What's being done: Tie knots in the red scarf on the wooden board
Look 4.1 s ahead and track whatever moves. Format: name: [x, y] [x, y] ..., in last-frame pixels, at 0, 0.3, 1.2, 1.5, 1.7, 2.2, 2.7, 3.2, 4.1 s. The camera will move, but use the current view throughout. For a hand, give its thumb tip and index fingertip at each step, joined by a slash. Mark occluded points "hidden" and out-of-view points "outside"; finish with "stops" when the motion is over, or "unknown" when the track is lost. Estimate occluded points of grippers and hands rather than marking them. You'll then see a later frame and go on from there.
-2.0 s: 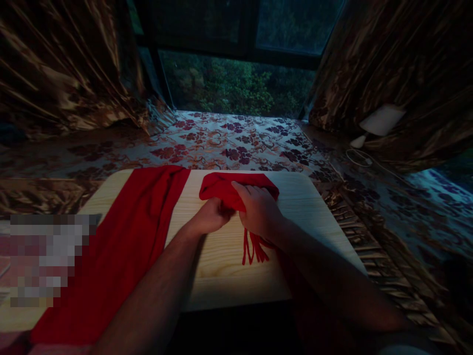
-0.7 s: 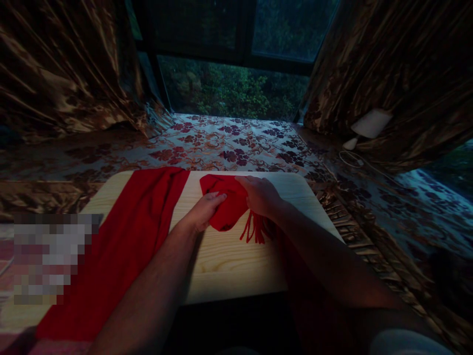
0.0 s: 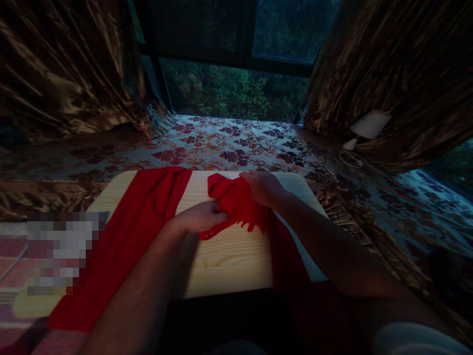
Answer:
red fringed scarf: [236, 202] [237, 206] [236, 209] [227, 203] [216, 203] [218, 193] [230, 210] [233, 222] [236, 214]
left hand: [230, 218]/[224, 223] [220, 250]/[221, 251] [176, 178]/[182, 171] [169, 192]/[184, 167] [122, 216]/[151, 157] unknown
right hand: [253, 184]/[243, 180] [250, 184]/[243, 182] [251, 177]/[245, 172] [255, 167]/[251, 163] [259, 166]/[256, 163] [258, 165]/[249, 156] [242, 216]/[226, 194] [261, 192]/[255, 178] [279, 187]/[273, 183]

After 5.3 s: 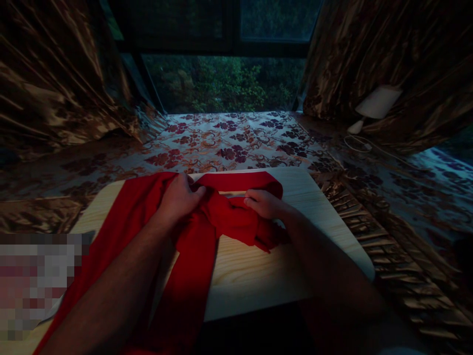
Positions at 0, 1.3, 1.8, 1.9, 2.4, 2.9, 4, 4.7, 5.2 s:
red fringed scarf: [231, 216] [240, 210] [239, 210] [238, 210] [241, 211] [238, 211] [233, 210] [233, 213] [237, 216]
left hand: [205, 188]/[193, 184] [248, 218]/[244, 210] [244, 216]/[242, 207] [243, 214]/[240, 206] [243, 210]/[240, 200] [234, 222]/[229, 215] unknown
right hand: [243, 200]/[247, 207] [242, 192]/[241, 201] [243, 203]/[242, 200] [245, 204]/[240, 196] [245, 199]/[245, 199] [243, 210]/[236, 192] [244, 209]/[236, 195] [246, 214]/[237, 206] [250, 215]/[240, 209]

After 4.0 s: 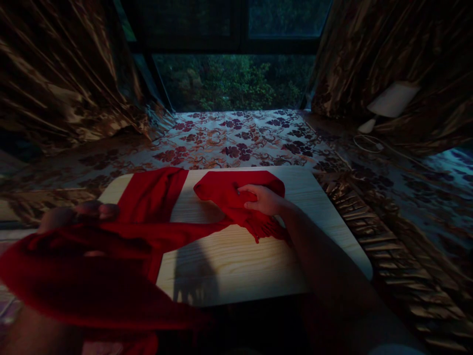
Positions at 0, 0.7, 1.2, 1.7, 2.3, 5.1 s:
red fringed scarf: [234, 205] [233, 209] [236, 211] [236, 212] [238, 211] [223, 217]
right hand: [244, 205]/[237, 191] [246, 210]/[238, 201] [249, 211]/[240, 205] [249, 211]/[240, 205] [249, 212]/[240, 205] [239, 229]/[223, 211]

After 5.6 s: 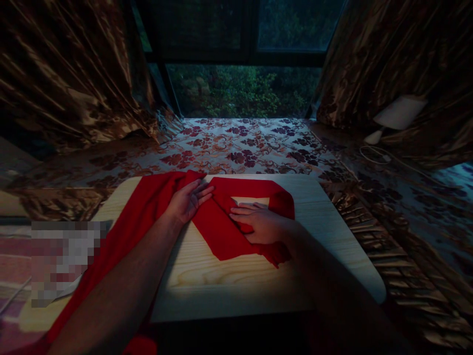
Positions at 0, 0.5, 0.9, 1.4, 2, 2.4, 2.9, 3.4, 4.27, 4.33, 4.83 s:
red fringed scarf: [229, 225] [234, 222] [240, 223] [241, 230] [239, 230] [240, 230] [244, 233] [241, 227] [239, 225] [238, 224] [231, 220]
left hand: [200, 183]/[203, 180] [197, 183]/[198, 181] [227, 208]/[229, 188] [228, 229]/[225, 206] [207, 195]/[205, 188] [210, 178]/[205, 176] [229, 213]/[234, 196] [219, 211]/[224, 208] [233, 204]/[235, 196] [232, 204]/[234, 194] [217, 177]/[202, 171]
right hand: [242, 238]/[227, 217] [259, 193]/[254, 191] [247, 208]/[248, 190] [246, 217]/[244, 197] [273, 201]/[270, 197] [271, 199]/[270, 198] [277, 200]/[269, 191] [250, 211]/[246, 208] [248, 238]/[249, 234] [248, 233]/[244, 229] [248, 233]/[235, 236]

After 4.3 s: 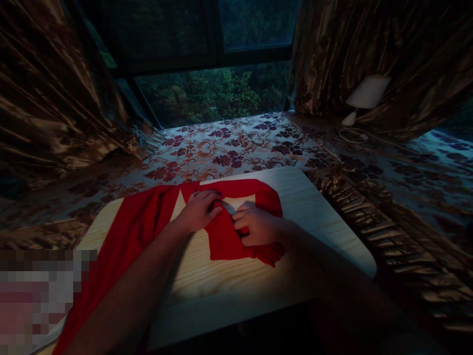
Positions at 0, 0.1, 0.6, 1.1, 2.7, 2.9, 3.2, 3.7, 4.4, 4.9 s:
red fringed scarf: [229, 229] [228, 228] [222, 225] [220, 226] [242, 227] [242, 228] [240, 226] [235, 221] stops
left hand: [221, 208]/[223, 199] [220, 208]/[221, 198] [202, 184]/[186, 180] [209, 166]/[204, 164] [205, 196]/[205, 186] [209, 202]/[214, 191] [203, 202]/[208, 192] [191, 196]/[194, 189] [208, 204]/[206, 190] [208, 203]/[207, 190]
right hand: [240, 240]/[240, 236] [238, 235]/[234, 231] [239, 235]/[226, 240] [238, 239]/[227, 243] [284, 184]/[282, 180] [279, 187]/[281, 173] [273, 189]/[273, 179] [270, 177]/[267, 174] [267, 189]/[262, 189] [272, 177]/[269, 178]

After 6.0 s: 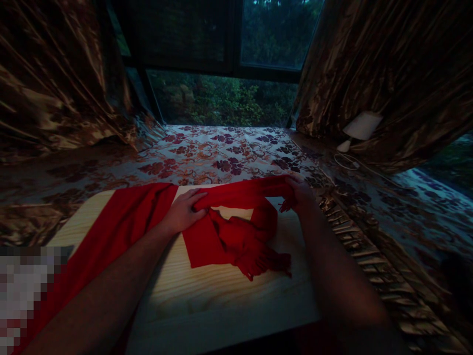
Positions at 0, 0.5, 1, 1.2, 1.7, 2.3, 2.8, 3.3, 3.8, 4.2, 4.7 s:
red fringed scarf: [234, 231] [234, 231] [235, 231] [234, 230] [233, 232] [229, 229] [221, 232] [223, 232] [235, 229] stops
left hand: [206, 210]/[206, 194] [205, 208]/[205, 193] [205, 208]/[204, 192] [205, 208]/[204, 192] [205, 208]/[204, 192] [205, 207]/[205, 192] [205, 208]/[205, 192] [206, 208]/[205, 192] [207, 209]/[204, 191] [195, 204]/[193, 191] [189, 198]/[188, 193]
right hand: [283, 178]/[283, 178] [281, 189]/[282, 190] [304, 193]/[302, 183] [276, 192]/[277, 183] [270, 197]/[270, 188] [243, 243]/[237, 243] [234, 252]/[230, 254] [233, 244]/[229, 247] [265, 198]/[266, 190] [271, 191]/[268, 189] [271, 191]/[268, 193]

